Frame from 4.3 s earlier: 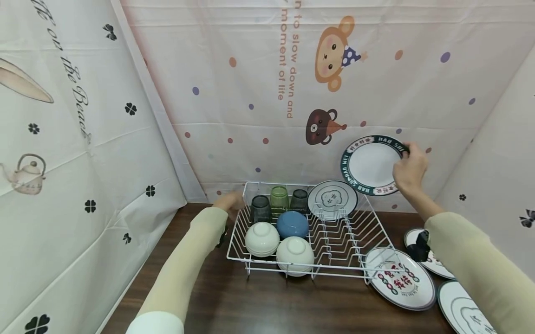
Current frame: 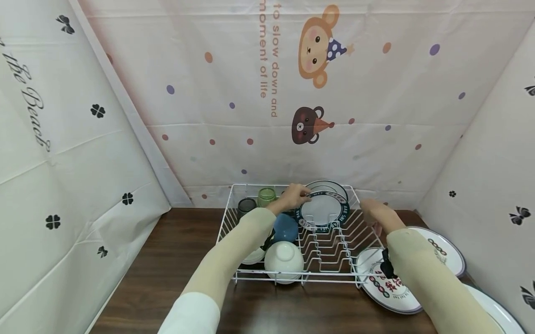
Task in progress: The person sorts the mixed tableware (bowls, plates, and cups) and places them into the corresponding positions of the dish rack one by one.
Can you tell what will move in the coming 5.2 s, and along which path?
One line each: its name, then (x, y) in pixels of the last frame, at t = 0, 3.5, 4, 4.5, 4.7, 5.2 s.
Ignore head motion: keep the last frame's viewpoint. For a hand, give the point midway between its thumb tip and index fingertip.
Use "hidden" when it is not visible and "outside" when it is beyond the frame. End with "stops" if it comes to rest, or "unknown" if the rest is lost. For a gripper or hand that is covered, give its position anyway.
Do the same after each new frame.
white plate with red characters: (436, 251) hidden hidden (424, 227) (423, 213) (400, 167)
left hand: (315, 198) (227, 211) stops

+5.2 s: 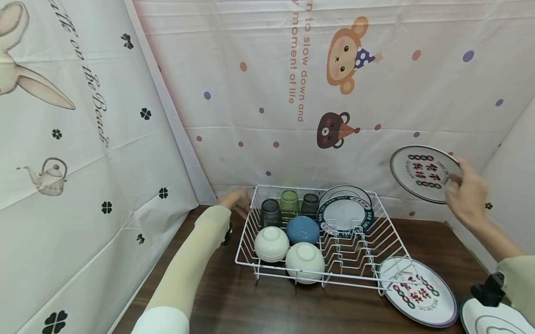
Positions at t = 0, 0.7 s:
white plate with red characters: (427, 173) (358, 185)
left hand: (255, 211) (264, 196)
right hand: (461, 170) (383, 173)

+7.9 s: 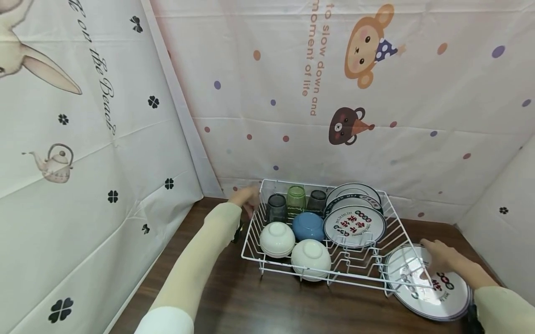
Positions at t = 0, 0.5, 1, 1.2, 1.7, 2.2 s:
white plate with red characters: hidden hidden (456, 206) (441, 187) (380, 190) (369, 202)
left hand: (258, 209) (257, 209) (258, 208) (258, 210) (260, 203) (285, 168)

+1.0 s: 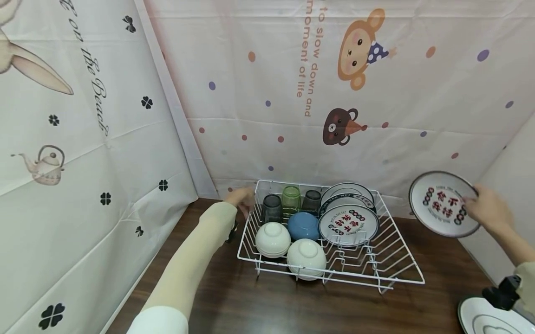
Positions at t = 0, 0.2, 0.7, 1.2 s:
white plate with red characters: (446, 204) (431, 185) (373, 189) (363, 201)
left hand: (253, 208) (253, 210) (255, 204) (280, 168)
right hand: (478, 198) (459, 179) (396, 179) (382, 189)

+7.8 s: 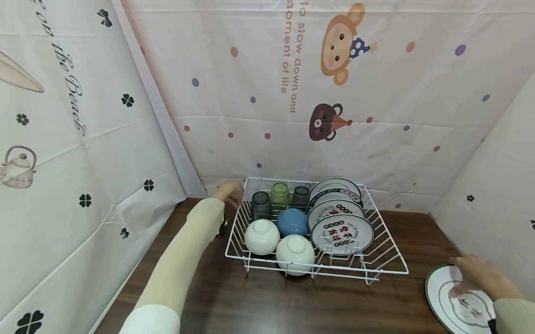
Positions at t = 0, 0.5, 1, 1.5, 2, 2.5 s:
white plate with black floral emblem: hidden hidden (433, 220) (407, 165) (361, 175) (336, 192)

